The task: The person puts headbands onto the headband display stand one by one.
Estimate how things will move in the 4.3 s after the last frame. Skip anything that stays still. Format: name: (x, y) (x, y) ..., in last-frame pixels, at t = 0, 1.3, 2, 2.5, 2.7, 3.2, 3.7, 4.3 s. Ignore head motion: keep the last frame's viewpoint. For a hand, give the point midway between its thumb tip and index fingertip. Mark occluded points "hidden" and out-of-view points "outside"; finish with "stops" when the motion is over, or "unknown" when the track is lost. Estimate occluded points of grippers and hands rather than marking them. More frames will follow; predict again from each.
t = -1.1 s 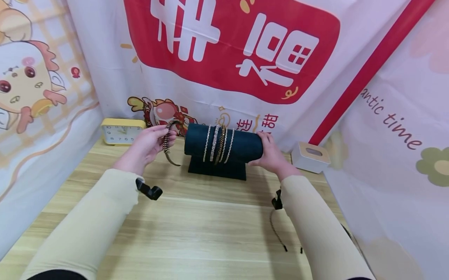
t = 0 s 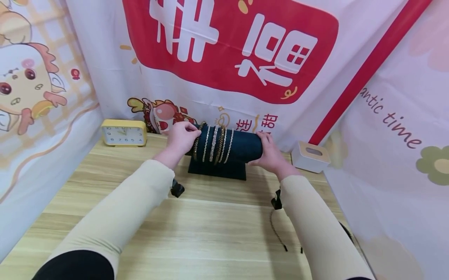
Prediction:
thin gold headband: (284, 229) (284, 229) (281, 221) (287, 180) (285, 170) (273, 154) (263, 148) (253, 149)
right hand: (248, 146) (270, 178) (283, 202) (281, 168) (283, 157) (270, 134) (259, 129) (248, 136)

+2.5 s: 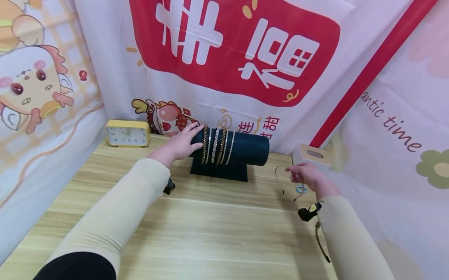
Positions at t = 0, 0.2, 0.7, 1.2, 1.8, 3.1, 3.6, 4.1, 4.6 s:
thin gold headband: (289, 181) (287, 171) (275, 155) (265, 150) (256, 151) (236, 150) stops
right hand: (283, 169) (285, 158) (273, 136) (261, 131) (250, 138) (241, 137) (304, 170) (331, 221) (327, 218)

